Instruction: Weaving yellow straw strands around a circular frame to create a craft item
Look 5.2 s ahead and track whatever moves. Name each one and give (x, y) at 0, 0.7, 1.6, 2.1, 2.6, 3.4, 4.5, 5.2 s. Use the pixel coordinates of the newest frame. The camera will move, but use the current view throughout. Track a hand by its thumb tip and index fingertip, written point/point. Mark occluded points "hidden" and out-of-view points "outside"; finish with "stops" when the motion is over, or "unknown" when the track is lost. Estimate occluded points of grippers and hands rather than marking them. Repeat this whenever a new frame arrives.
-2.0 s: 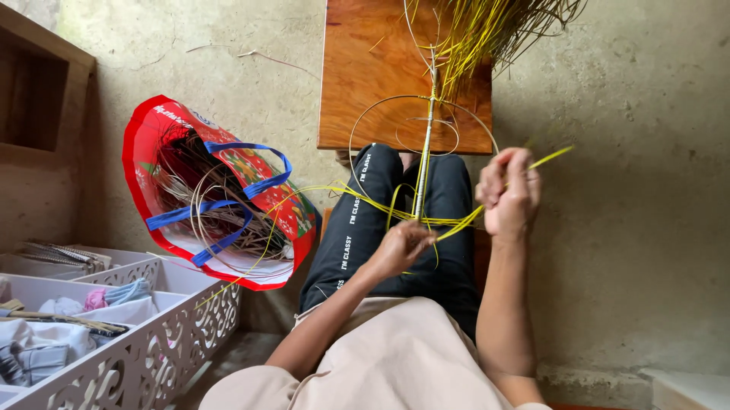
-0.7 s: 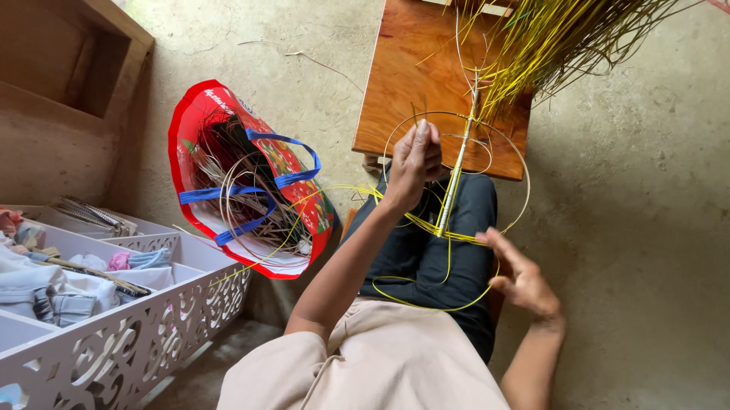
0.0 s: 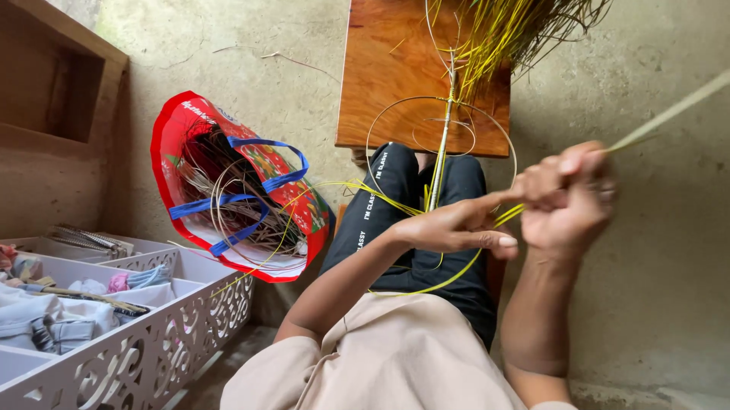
yellow straw strand: (509, 214) (407, 241) (446, 140) (517, 210) (569, 139) (449, 166) (309, 198) (309, 200)
left hand: (503, 242)/(529, 194) (457, 142)/(475, 155) (440, 219)/(436, 219) (430, 227)/(422, 228) (432, 231)/(423, 226) (424, 195)/(422, 196) (424, 229)/(417, 229) (525, 334)/(549, 339)
right hand: (590, 161)/(566, 176) (463, 178)/(445, 195) (482, 155)/(459, 187) (683, 193)/(633, 215) (546, 177)/(583, 159) (437, 222)/(434, 225) (434, 232)/(435, 229) (478, 144)/(477, 141)

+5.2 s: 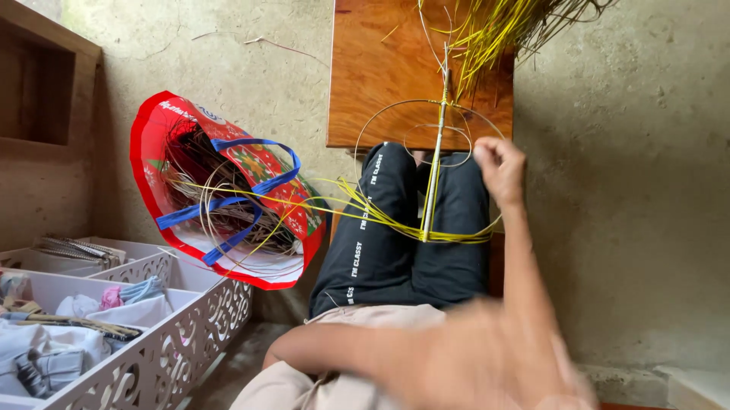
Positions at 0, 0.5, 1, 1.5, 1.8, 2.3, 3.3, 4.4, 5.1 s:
yellow straw strand: hidden (480, 71) (467, 134) (448, 224) (445, 265) (484, 239) (449, 224) (529, 224) (459, 246)
left hand: outside/(559, 409) (467, 318)/(499, 322) (487, 185)/(492, 179) (438, 281)/(439, 290) (429, 293)/(436, 303) (374, 243)/(386, 250) (439, 231)/(437, 233) (344, 184)/(346, 184) (459, 273)/(460, 269)
right hand: (478, 148)/(477, 144) (475, 74)/(480, 71) (438, 181)/(443, 189) (457, 276)/(461, 292) (457, 265)/(436, 272) (437, 247)/(432, 249) (465, 222)/(461, 226) (698, 268)/(692, 265) (465, 210)/(455, 212)

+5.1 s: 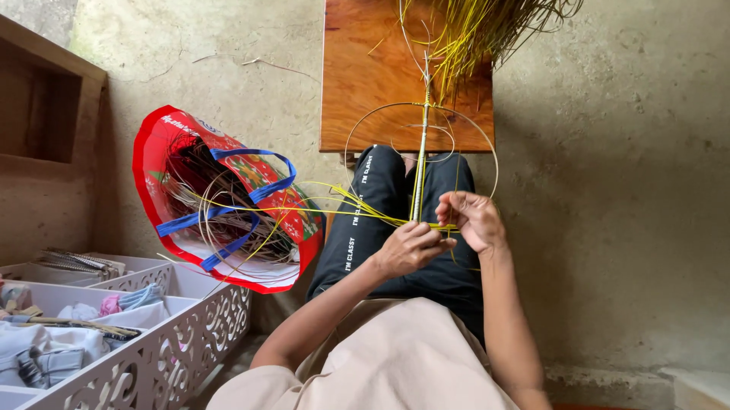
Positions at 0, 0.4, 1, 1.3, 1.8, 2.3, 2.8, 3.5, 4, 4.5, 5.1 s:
yellow straw strand: (447, 228) (436, 191) (429, 201) (429, 202) (425, 200) (423, 202) (416, 196) (414, 198) (386, 194) (393, 194) (414, 202)
left hand: (447, 249)/(447, 247) (410, 205)/(408, 181) (418, 196)/(418, 187) (424, 197)/(424, 189) (422, 191)/(421, 189) (416, 199)/(416, 198) (415, 195)/(412, 195) (409, 201)/(410, 198) (315, 157)/(320, 144) (278, 156)/(285, 149) (411, 198)/(414, 201)
right hand: (452, 196)/(443, 199) (442, 197)/(441, 193) (436, 200)/(432, 196) (436, 200)/(432, 197) (430, 202)/(426, 199) (430, 204)/(426, 199) (419, 197)/(418, 198) (419, 197)/(421, 200) (419, 195)/(422, 199) (421, 198)/(422, 201) (432, 215)/(427, 212)

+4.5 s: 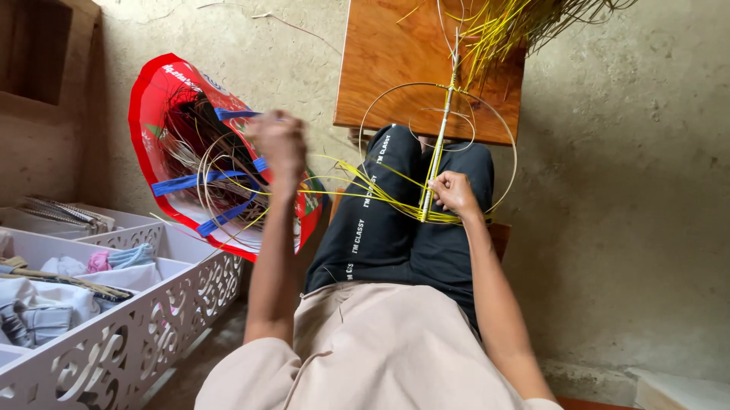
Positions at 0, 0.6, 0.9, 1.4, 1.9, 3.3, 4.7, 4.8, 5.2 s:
circular hoop frame with woven straw: (438, 151) (441, 150) (443, 146) (449, 149) (448, 149) (456, 155) (443, 152) (444, 153) (460, 139)
yellow straw strand: (405, 177) (425, 187) (448, 189) (487, 125) (534, 198) (560, 115) (464, 122) (464, 122) (483, 130)
left hand: (288, 123)/(296, 117) (422, 182)/(423, 186) (413, 159)/(416, 158) (464, 165)/(472, 174) (438, 224)/(427, 225) (451, 176)/(462, 183) (436, 209)/(426, 200) (436, 208)/(429, 205) (434, 210)/(425, 207)
right hand: (432, 183)/(432, 187) (443, 203)/(437, 198) (489, 183)/(480, 183) (444, 197)/(444, 203) (581, 186)/(563, 183) (548, 185)/(583, 185) (454, 167)/(438, 183) (452, 170)/(438, 186) (470, 172)/(449, 188)

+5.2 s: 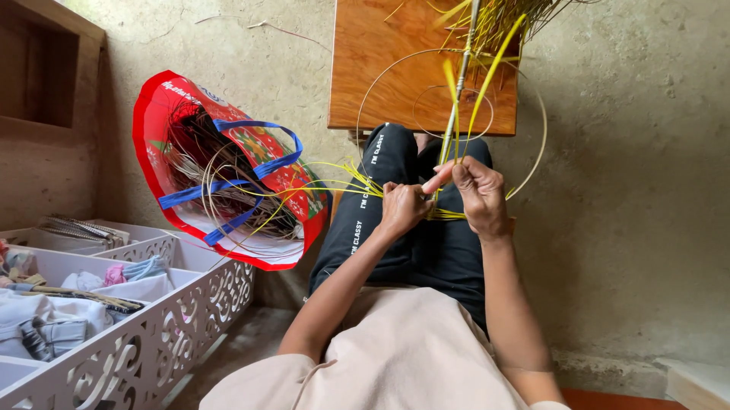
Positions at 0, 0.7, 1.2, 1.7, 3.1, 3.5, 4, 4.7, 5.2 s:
circular hoop frame with woven straw: (449, 130) (437, 143) (430, 143) (434, 142) (433, 141) (425, 141) (432, 143) (437, 130) (438, 146)
yellow straw strand: (472, 120) (425, 183) (401, 179) (481, 187) (486, 182) (483, 191) hidden hidden hidden
yellow straw strand: hidden hidden hidden hidden hidden hidden hidden (455, 95) (479, 191)
left hand: (433, 204)/(424, 201) (415, 177)/(416, 175) (353, 186)/(308, 161) (415, 193)/(420, 177) (409, 220)/(402, 200) (381, 204)/(366, 173) (371, 204)/(356, 177) (425, 165)/(434, 152) (417, 206)/(425, 203)
right hand: (453, 163)/(434, 180) (442, 187)/(436, 182) (432, 184)/(432, 180) (430, 194)/(428, 187) (422, 220)/(430, 212) (423, 217)/(433, 217) (452, 118)/(455, 108) (444, 114)/(434, 126) (578, 197)/(550, 213)

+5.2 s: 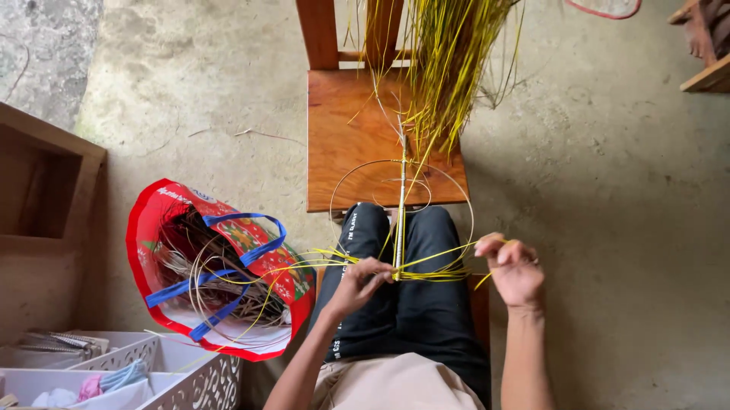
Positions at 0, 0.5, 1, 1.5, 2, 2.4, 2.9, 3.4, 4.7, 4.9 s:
yellow straw strand: (439, 254) (413, 213) (376, 224) (350, 301) (377, 264) (405, 264) (414, 271) (412, 245) (380, 225) (454, 256)
left hand: (389, 274)/(395, 271) (390, 269)/(401, 271) (366, 261)/(376, 260) (334, 254)/(344, 253) (242, 244)/(244, 239) (333, 226)/(304, 215) (410, 271)/(409, 273) (309, 239)/(315, 238) (361, 247)/(366, 246) (422, 281)/(429, 272)
right hand: (519, 250)/(502, 266) (397, 237)/(393, 222) (393, 295)/(404, 304) (369, 327)/(368, 334) (453, 266)/(451, 269) (439, 271)/(437, 274) (416, 269)/(415, 271) (511, 257)/(508, 257) (499, 245)/(511, 234) (444, 263)/(427, 263)

